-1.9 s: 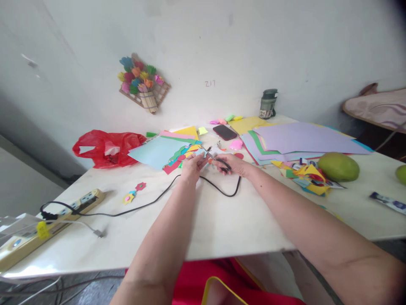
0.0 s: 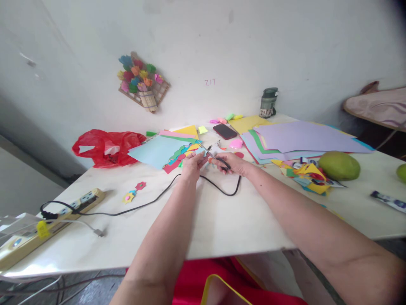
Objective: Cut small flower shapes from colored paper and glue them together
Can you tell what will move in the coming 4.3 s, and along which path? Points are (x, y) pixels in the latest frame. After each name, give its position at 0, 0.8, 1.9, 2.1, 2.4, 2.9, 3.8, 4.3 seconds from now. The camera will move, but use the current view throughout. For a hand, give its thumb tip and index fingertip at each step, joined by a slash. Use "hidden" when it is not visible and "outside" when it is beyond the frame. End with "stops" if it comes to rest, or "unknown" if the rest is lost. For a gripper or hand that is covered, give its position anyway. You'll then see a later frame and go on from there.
black-handled scissors: (215, 158) (215, 157) (219, 149) (221, 148) (222, 148) (221, 148) (216, 154) (216, 155)
left hand: (205, 152)/(199, 156) (205, 151)/(199, 155) (209, 154)/(203, 158) (211, 154)/(206, 157) (212, 154)/(209, 157) (201, 146)/(205, 156) stops
right hand: (210, 162)/(216, 165) (210, 162)/(216, 165) (213, 161)/(216, 156) (214, 158)/(217, 151) (214, 158)/(218, 150) (214, 158)/(217, 149) (212, 160)/(215, 161) (212, 162)/(217, 164)

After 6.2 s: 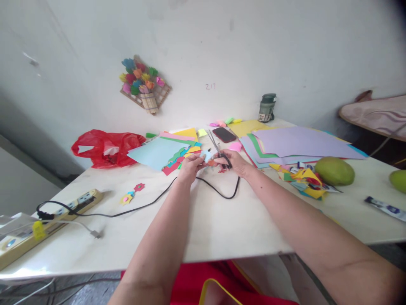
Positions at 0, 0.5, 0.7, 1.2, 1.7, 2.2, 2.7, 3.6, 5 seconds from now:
black-handled scissors: (219, 152) (219, 150) (219, 151) (222, 149) (224, 147) (221, 150) (217, 153) (215, 159) (213, 158)
right hand: (214, 160)/(215, 156) (213, 162)/(216, 153) (212, 162)/(215, 154) (216, 158)/(218, 151) (217, 156)/(220, 150) (214, 159)/(217, 151) (212, 164)/(213, 158) (210, 164)/(215, 167) (208, 162)/(212, 165)

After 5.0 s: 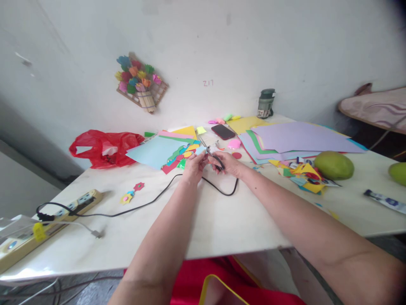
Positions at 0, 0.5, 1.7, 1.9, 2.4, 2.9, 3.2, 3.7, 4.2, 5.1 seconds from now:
left hand: (206, 151)/(204, 150) (206, 152)/(204, 149) (205, 151)/(204, 151) (205, 151)/(204, 151) (205, 152)/(200, 156) (206, 155)/(203, 157) stops
right hand: (207, 159)/(211, 163) (207, 158)/(210, 163) (206, 161)/(210, 164) (206, 161)/(210, 164) (207, 161)/(210, 164) (212, 161)/(218, 165) (213, 162)/(220, 166) (218, 165)/(220, 167) (215, 165)/(216, 166) (215, 166)/(214, 165)

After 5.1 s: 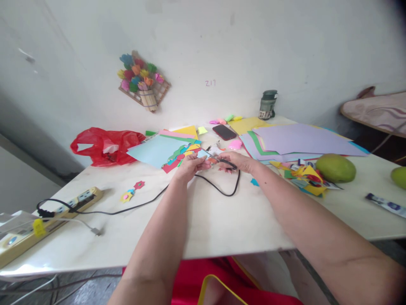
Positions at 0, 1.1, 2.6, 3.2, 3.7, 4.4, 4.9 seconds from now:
black-handled scissors: (218, 158) (216, 158) (216, 158) (216, 158) (216, 158) (215, 156) (222, 148)
right hand: (216, 166)/(215, 165) (215, 167)/(215, 165) (214, 164)/(218, 165) (214, 163)/(219, 165) (214, 163)/(220, 165) (212, 163)/(216, 163) (215, 159)/(218, 150)

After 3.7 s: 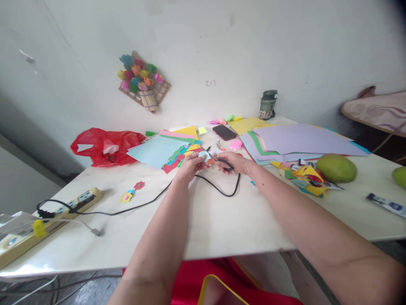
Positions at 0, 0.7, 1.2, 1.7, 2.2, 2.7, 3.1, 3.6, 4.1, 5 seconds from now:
black-handled scissors: (216, 158) (215, 156) (222, 148) (221, 148) (224, 145) (223, 146) (222, 147) (222, 148) (217, 151) (217, 156)
left hand: (207, 156)/(204, 159) (208, 156)/(203, 159) (212, 159)/(210, 162) (214, 161)/(210, 164) (211, 157)/(208, 162) (204, 147)/(207, 159) (210, 158)/(206, 161) (210, 156)/(208, 158) stops
right hand: (214, 163)/(220, 165) (212, 163)/(216, 164) (215, 159)/(219, 150) (218, 159)/(217, 149) (217, 155)/(220, 148) (219, 156)/(220, 147) (215, 157)/(218, 148) (214, 157)/(218, 149) (212, 162)/(214, 153) (216, 165)/(219, 165)

